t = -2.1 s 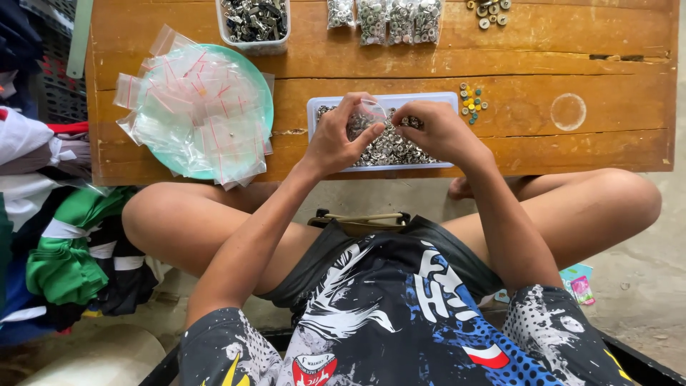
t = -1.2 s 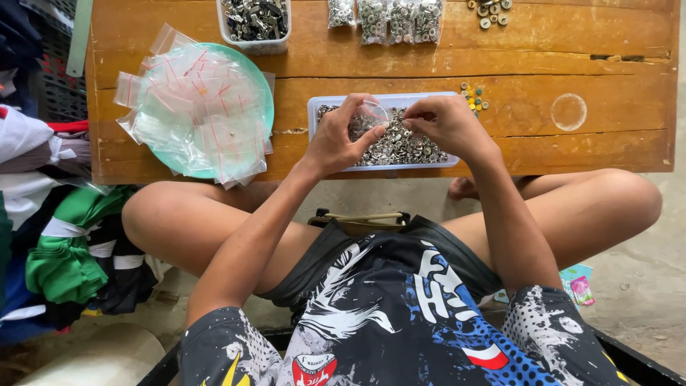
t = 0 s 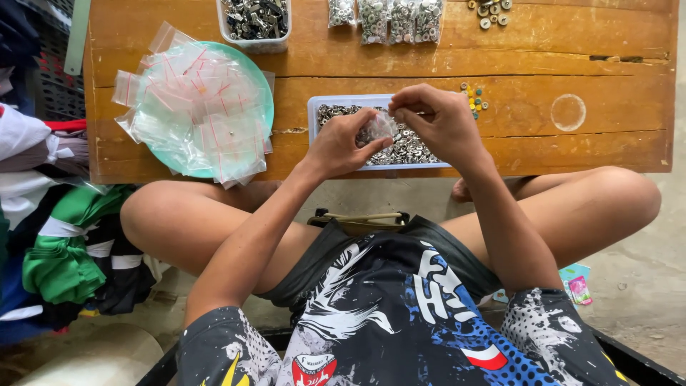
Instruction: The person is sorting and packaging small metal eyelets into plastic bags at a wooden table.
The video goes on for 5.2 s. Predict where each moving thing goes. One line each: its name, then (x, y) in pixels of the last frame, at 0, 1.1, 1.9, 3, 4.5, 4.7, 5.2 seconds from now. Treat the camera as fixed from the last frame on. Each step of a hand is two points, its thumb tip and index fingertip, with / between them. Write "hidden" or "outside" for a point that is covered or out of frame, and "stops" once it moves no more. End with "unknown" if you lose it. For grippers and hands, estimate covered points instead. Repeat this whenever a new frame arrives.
small clear zip bag of eyelets: (377, 129) (338, 94) (339, 95) (372, 131) (382, 138) (381, 136) (364, 125)
left hand: (389, 144)/(381, 123) (356, 94)/(348, 93) (357, 96)/(349, 93) (390, 134)/(381, 123) (393, 144)/(387, 126) (393, 144)/(387, 126) (378, 125)/(375, 122)
right hand: (398, 114)/(393, 101) (376, 143)/(382, 144) (394, 142)/(392, 139) (409, 124)/(399, 121) (404, 126)/(396, 118) (405, 124)/(396, 119) (423, 128)/(415, 130)

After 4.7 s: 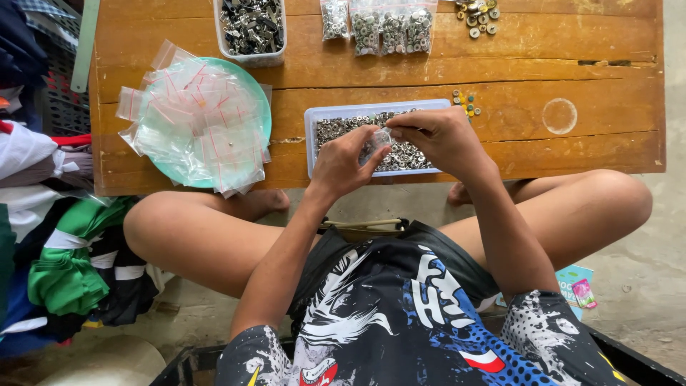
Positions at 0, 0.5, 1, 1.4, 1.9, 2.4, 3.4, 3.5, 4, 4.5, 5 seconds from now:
small clear zip bag of eyelets: (375, 143) (358, 132) (360, 133) (361, 132) (362, 133) (371, 140) (362, 130) stops
left hand: (387, 150)/(381, 133) (371, 131)/(369, 129) (379, 135)/(368, 124) (380, 137)/(371, 127) (379, 136)/(371, 128) (385, 144)/(378, 132) (373, 129)/(372, 123) stops
right hand: (398, 131)/(388, 125) (417, 134)/(408, 136) (404, 134)/(397, 128) (412, 125)/(403, 115) (419, 123)/(410, 117) (416, 121)/(399, 111) (389, 140)/(381, 129) (390, 138)/(383, 137) (406, 125)/(396, 118) (405, 127)/(397, 119) (394, 148)/(389, 142)

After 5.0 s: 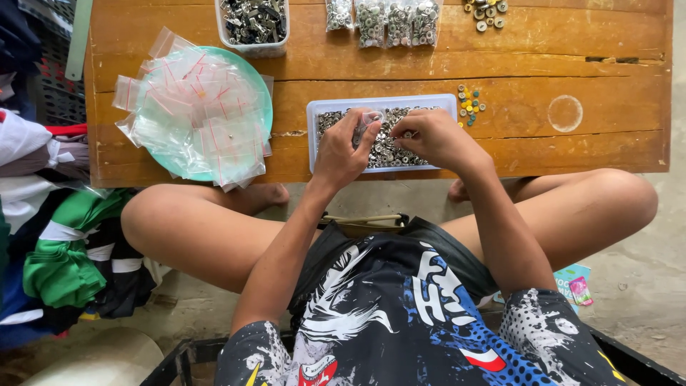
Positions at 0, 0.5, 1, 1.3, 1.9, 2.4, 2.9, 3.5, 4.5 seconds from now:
small clear zip bag of eyelets: (367, 125) (366, 126) (367, 127) (377, 133) (379, 135) (374, 129) (364, 121) stops
left hand: (378, 125)/(378, 118) (379, 125)/(377, 118) (380, 125)/(378, 120) (389, 136)/(382, 124) (391, 140)/(385, 126) (389, 140)/(381, 120) (383, 127)/(373, 115) stops
right hand: (398, 144)/(392, 137) (399, 138)/(392, 130) (407, 119)/(398, 111) (417, 113)/(405, 102) (405, 121)/(396, 112) (415, 107)/(407, 103) (412, 131)/(406, 117) (408, 128)/(400, 120) (409, 120)/(399, 116)

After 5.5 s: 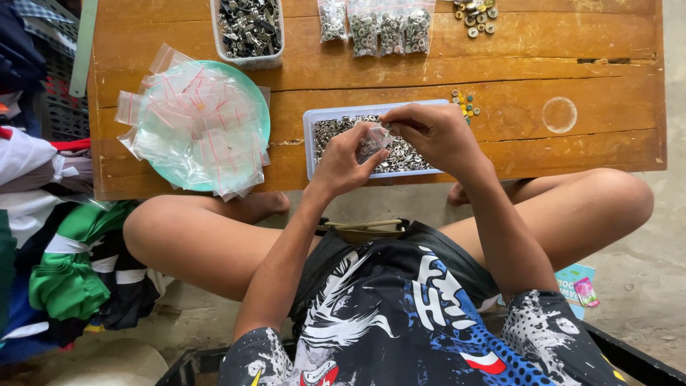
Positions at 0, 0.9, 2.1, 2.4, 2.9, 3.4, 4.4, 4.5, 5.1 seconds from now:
small clear zip bag of eyelets: (373, 142) (366, 130) (374, 139) (373, 140) (364, 135) (359, 134) (360, 135) (362, 135) (369, 140)
left hand: (388, 154)/(385, 135) (381, 141)/(369, 125) (392, 150)/(380, 136) (390, 151)/(383, 134) (386, 144)/(374, 130) (379, 139)/(366, 125) (379, 141)/(369, 125) (380, 143)/(370, 126) (382, 149)/(376, 125)
right hand: (395, 126)/(383, 119) (396, 142)/(390, 131) (398, 123)/(387, 118) (403, 117)/(394, 111) (402, 140)/(397, 122) (404, 139)/(394, 130) (405, 134)/(399, 123) (405, 135)/(399, 123) (403, 132)/(395, 119)

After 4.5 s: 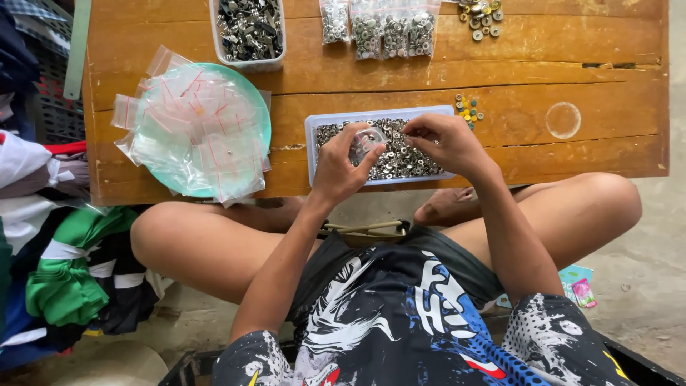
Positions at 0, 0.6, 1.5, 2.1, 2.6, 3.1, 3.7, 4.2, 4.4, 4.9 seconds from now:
small clear zip bag of eyelets: (366, 143) (373, 148) (369, 144) (371, 146) (377, 150) (380, 153) (366, 140) stops
left hand: (384, 151)/(374, 133) (387, 157)/(380, 133) (383, 146)/(380, 136) (389, 151)/(379, 138) (391, 156)/(383, 141) (393, 160)/(386, 142) (383, 142)/(375, 132) stops
right hand: (409, 141)/(403, 130) (408, 139)/(400, 127) (402, 152)/(396, 133) (406, 138)/(398, 133) (404, 137)/(400, 130) (393, 143)/(386, 138) (383, 148)/(379, 133) (404, 140)/(396, 132) (414, 140)/(404, 135) (418, 129)/(411, 125)

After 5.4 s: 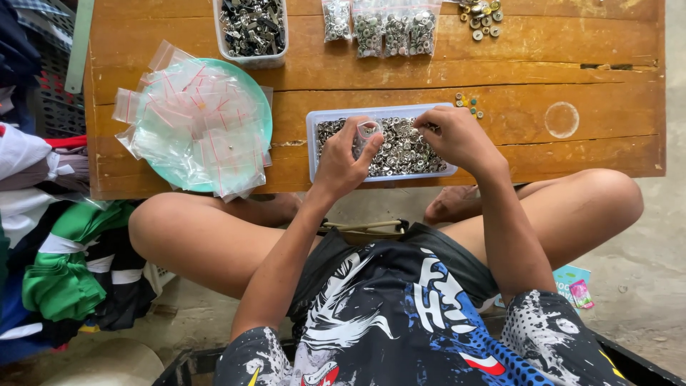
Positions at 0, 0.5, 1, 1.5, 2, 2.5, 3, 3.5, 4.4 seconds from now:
small clear zip bag of eyelets: (367, 136) (366, 137) (367, 137) (376, 145) (380, 148) (379, 148) (365, 136) (356, 134) (367, 129)
left hand: (383, 139)/(375, 128) (384, 139)/(375, 128) (383, 139)/(376, 128) (389, 150)/(383, 134) (393, 157)/(387, 138) (393, 156)/(386, 136) (386, 147)/(370, 126) (382, 140)/(364, 119) (381, 147)/(367, 121)
right hand: (422, 129)/(417, 126) (415, 137)/(409, 132) (413, 131)/(402, 125) (412, 129)/(404, 118) (407, 133)/(394, 126) (404, 136)/(388, 128) (419, 123)/(407, 113) (381, 155)/(378, 138) (398, 155)/(388, 135)

